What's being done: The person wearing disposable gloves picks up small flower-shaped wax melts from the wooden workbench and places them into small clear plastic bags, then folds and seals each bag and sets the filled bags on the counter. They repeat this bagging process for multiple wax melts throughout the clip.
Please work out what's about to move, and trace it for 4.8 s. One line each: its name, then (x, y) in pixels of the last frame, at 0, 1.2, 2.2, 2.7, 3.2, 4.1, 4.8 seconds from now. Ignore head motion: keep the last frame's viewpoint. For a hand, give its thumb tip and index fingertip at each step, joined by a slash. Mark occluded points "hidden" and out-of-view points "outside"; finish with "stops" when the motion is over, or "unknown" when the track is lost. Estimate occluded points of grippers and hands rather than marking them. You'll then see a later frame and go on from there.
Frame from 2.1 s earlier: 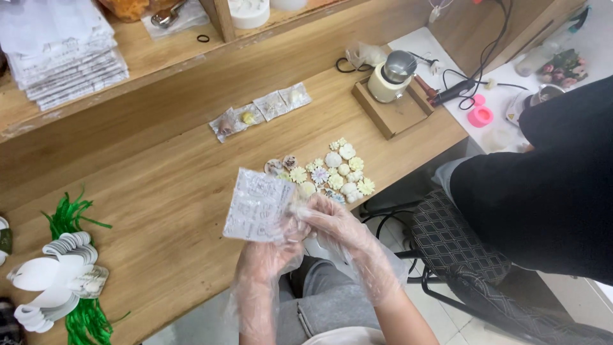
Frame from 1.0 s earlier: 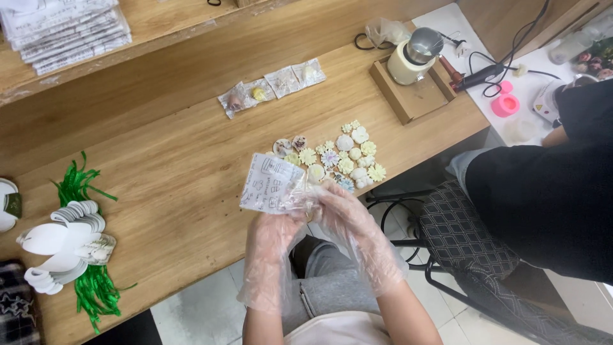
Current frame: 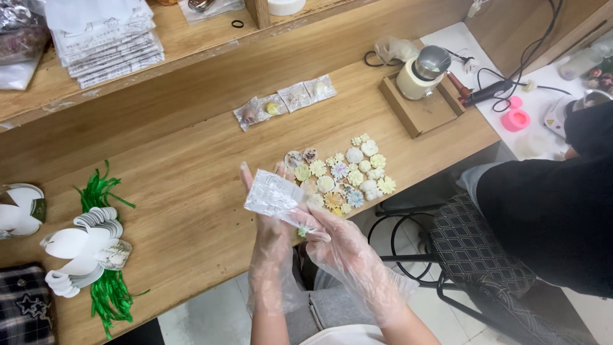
small clear printed plastic bag: (280, 200) (285, 195) (280, 201) (279, 202) (276, 201) (256, 201) (258, 192)
round wax melt with dark dried petals: (309, 154) (309, 154) (309, 154) (309, 154) (309, 154) (314, 151) (294, 180)
left hand: (319, 222)/(276, 166) (265, 198)/(268, 171) (269, 203)/(271, 173) (273, 208)/(272, 176) (262, 203)/(267, 181) (232, 202)/(252, 183) (227, 194)/(247, 173)
right hand: (318, 206)/(300, 208) (297, 221)/(292, 205) (290, 228)/(280, 203) (297, 221)/(290, 194) (296, 226)/(291, 204) (310, 158)/(315, 143) (319, 160)/(313, 159)

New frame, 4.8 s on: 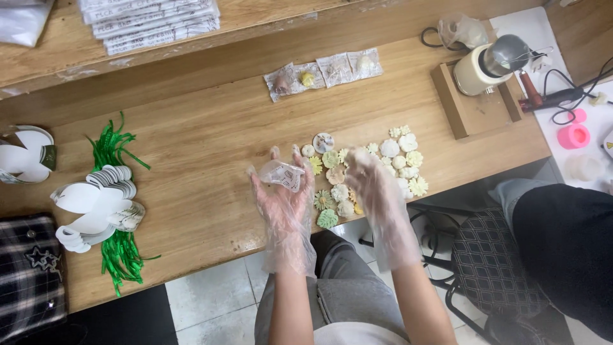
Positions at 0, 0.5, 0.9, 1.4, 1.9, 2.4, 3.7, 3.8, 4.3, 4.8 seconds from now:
small clear printed plastic bag: (282, 175) (281, 184) (282, 192) (285, 201) (287, 199) (284, 203) (285, 202) (282, 199) (287, 201) (297, 186)
round wax melt with dark dried petals: (325, 171) (297, 224) (289, 243) (300, 239) (300, 228) (295, 234) (309, 222) (304, 219) (291, 216) (301, 192)
left hand: (248, 173)/(272, 151) (245, 181)/(273, 154) (242, 188)/(275, 158) (248, 189)/(285, 157) (248, 190)/(280, 161) (247, 194)/(278, 160) (250, 217)/(254, 161) (246, 216)/(253, 165) (257, 194)/(266, 168) (273, 184)/(272, 153)
right hand: (358, 153)/(348, 148) (300, 241)/(299, 208) (291, 256)/(297, 229) (307, 249)/(308, 226) (304, 244)/(314, 226) (303, 248)/(306, 232) (309, 240)/(322, 222) (312, 236)/(321, 216) (315, 226)/(327, 204) (324, 212)/(332, 193)

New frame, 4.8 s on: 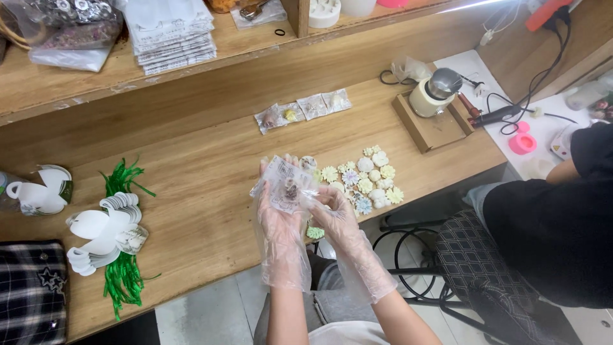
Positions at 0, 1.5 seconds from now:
small clear printed plastic bag: (286, 186) (313, 182)
round wax melt with dark dried petals: (290, 190) (308, 178)
left hand: (266, 182)/(264, 160) (312, 182)/(310, 164)
right hand: (312, 206)/(318, 192) (344, 192)/(345, 179)

